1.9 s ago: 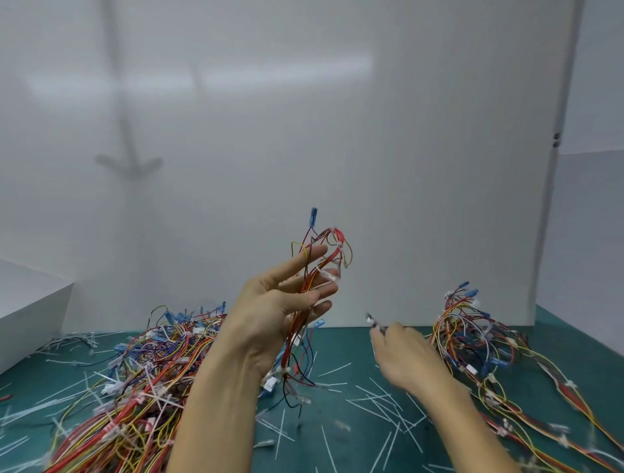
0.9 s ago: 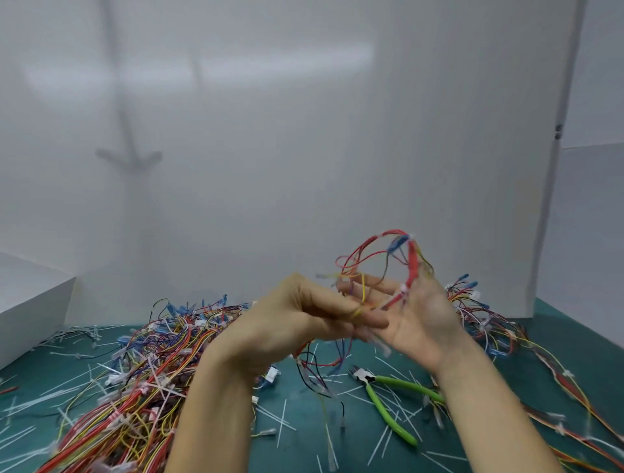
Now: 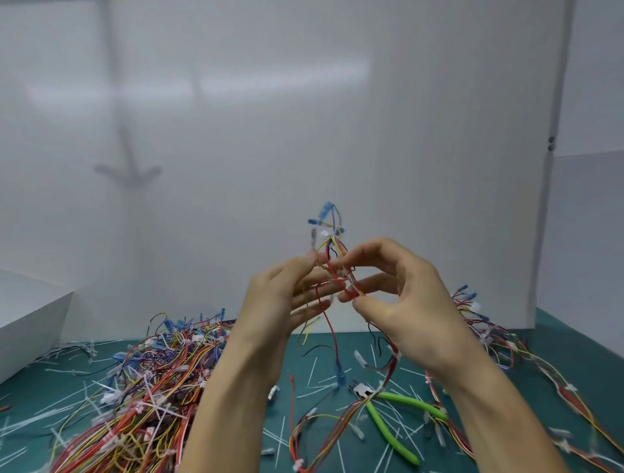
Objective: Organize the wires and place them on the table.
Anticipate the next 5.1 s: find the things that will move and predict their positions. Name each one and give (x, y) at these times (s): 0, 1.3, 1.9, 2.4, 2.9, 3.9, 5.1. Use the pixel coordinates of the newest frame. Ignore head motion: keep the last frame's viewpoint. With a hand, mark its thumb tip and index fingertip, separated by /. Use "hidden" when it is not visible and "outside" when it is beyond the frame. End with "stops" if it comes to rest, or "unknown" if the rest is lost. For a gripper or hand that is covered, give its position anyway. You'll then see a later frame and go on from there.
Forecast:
multicolored wire bundle: (361, 312) (379, 307) (396, 302) (416, 295) (389, 298) (363, 298) (325, 294)
left hand: (317, 257)/(341, 264) (294, 246)/(321, 246) (343, 285)/(351, 283) (358, 329)/(348, 336) (375, 295)/(371, 265) (332, 255)/(333, 250) (323, 263)/(325, 256)
right hand: (356, 301)/(341, 272) (369, 254)/(359, 261) (393, 243)/(382, 245) (423, 234)/(415, 231) (395, 242)/(379, 240) (357, 285)/(347, 277) (351, 270)/(368, 282)

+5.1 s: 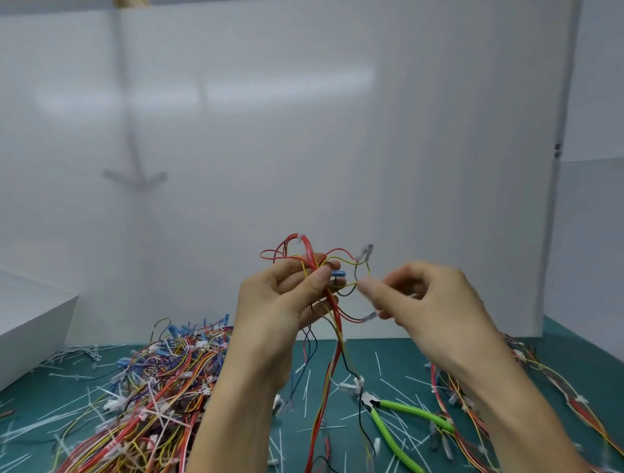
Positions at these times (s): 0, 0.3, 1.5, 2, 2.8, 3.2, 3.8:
multicolored wire bundle: (331, 302) (341, 307) (381, 290) (392, 286) (372, 282) (382, 307) (336, 330)
left hand: (329, 271)/(331, 264) (337, 265)/(344, 262) (397, 356)/(387, 327) (335, 380)/(338, 373) (293, 307)/(308, 298) (319, 303)/(335, 299) (344, 299)/(346, 295)
right hand: (358, 278)/(374, 290) (328, 321)/(325, 313) (392, 257)/(380, 259) (423, 251)/(410, 249) (416, 253)/(400, 252) (381, 275)/(366, 269) (330, 314)/(334, 328)

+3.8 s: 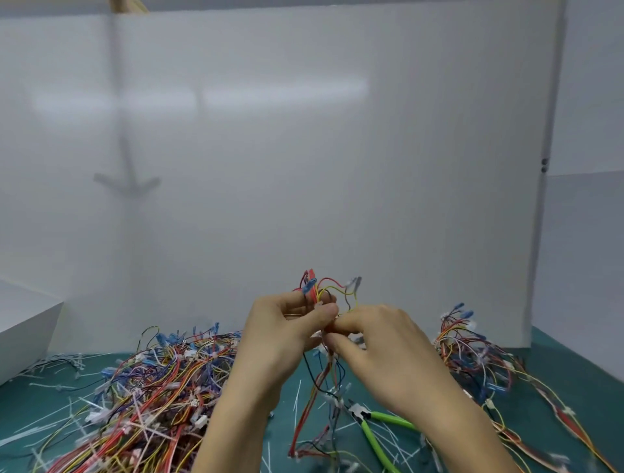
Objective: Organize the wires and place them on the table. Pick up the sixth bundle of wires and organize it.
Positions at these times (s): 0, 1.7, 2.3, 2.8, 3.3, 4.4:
right hand: (321, 325)/(325, 339) (345, 300)/(351, 288) (353, 301)/(349, 316) (348, 304)/(352, 313) (317, 388)/(323, 399) (321, 402)/(318, 400)

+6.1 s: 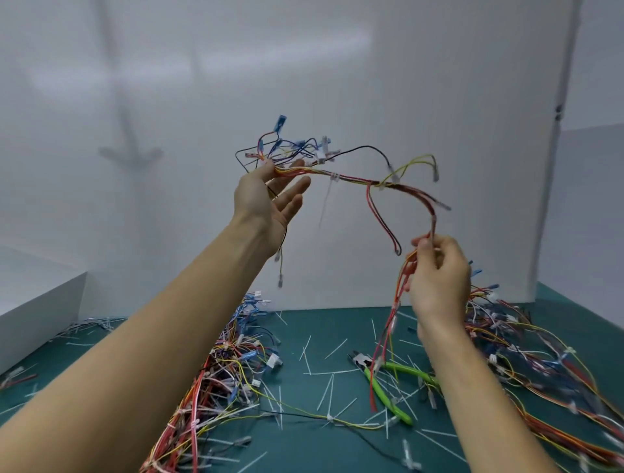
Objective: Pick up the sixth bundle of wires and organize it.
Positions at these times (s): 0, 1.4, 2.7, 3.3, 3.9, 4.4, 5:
multicolored wire bundle: (371, 185) (336, 251) (361, 277) (384, 276) (365, 277) (350, 270) (368, 266)
left hand: (274, 166)/(289, 165) (298, 218)/(308, 218) (366, 256)/(371, 238) (313, 249)/(315, 246) (332, 247)/(343, 245) (310, 237)/(325, 234) (326, 234)/(323, 238)
right hand: (427, 237)/(413, 241) (250, 426)/(268, 410) (362, 232)/(365, 227) (389, 224)/(373, 222) (368, 240)/(357, 237) (366, 244)/(348, 240) (371, 227)/(368, 231)

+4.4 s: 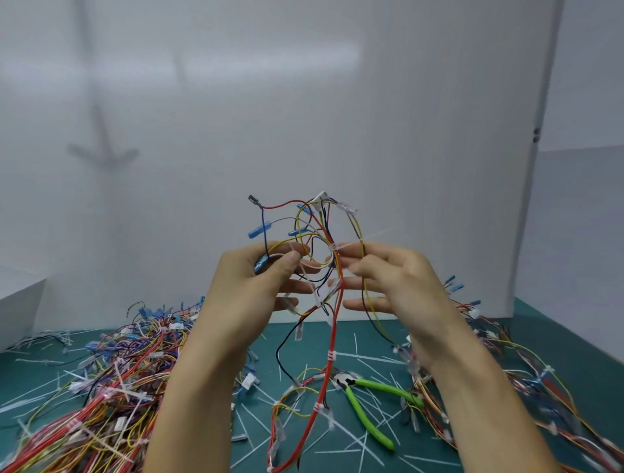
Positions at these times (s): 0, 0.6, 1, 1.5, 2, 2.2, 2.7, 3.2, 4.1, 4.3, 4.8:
multicolored wire bundle: (334, 288) (353, 283) (359, 282) (357, 282) (384, 276) (383, 276) (350, 277) (314, 267) (348, 288) (350, 293) (353, 284)
left hand: (293, 251)/(309, 248) (310, 249)/(307, 253) (310, 283)/(306, 286) (303, 264)/(297, 268) (321, 284)/(328, 291) (317, 274)/(325, 275) (354, 283)/(335, 253) (315, 257)/(307, 248) (332, 273)/(320, 271) (362, 310)/(337, 306) (339, 338)/(335, 342)
right hand: (351, 260)/(333, 256) (357, 243)/(354, 246) (362, 243)/(358, 244) (362, 243)/(358, 245) (399, 230)/(393, 230) (396, 229)/(389, 232) (366, 236)/(361, 230) (322, 279)/(332, 246) (351, 265)/(351, 261) (353, 259)/(351, 259) (385, 243)/(379, 249)

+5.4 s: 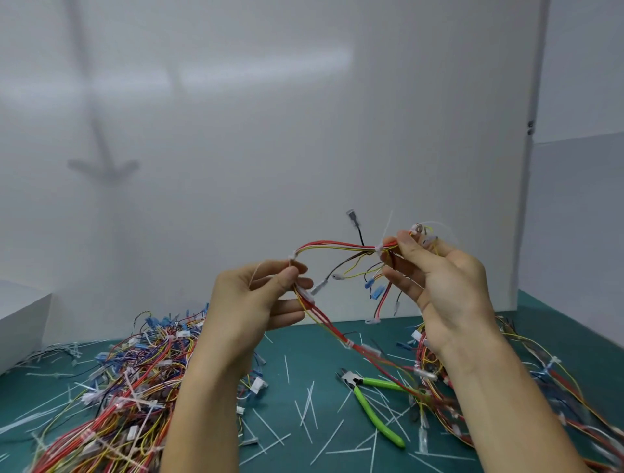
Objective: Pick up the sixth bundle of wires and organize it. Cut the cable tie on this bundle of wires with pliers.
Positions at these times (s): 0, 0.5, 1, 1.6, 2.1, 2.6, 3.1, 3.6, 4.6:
green-handled cutting pliers: (377, 398) (377, 398) (377, 398) (377, 398) (375, 397) (367, 297) (375, 263) (349, 286) (356, 280)
multicolored wire bundle: (341, 254) (341, 262) (342, 288) (263, 305) (299, 312) (297, 309) (303, 307) (300, 299) (316, 296)
left hand: (292, 271)/(305, 271) (300, 288)/(312, 287) (295, 253)/(321, 253) (276, 265)/(279, 257) (292, 269)/(313, 269) (301, 282)/(305, 276) (318, 277)/(309, 278) (310, 277)/(301, 280) (324, 266)/(328, 265)
right hand: (400, 235)/(396, 241) (403, 229)/(400, 226) (339, 279)/(332, 272) (371, 351)/(363, 331) (380, 373)/(375, 367) (372, 289)/(370, 282) (344, 260)/(360, 255) (323, 281)/(349, 287) (333, 266)/(351, 299)

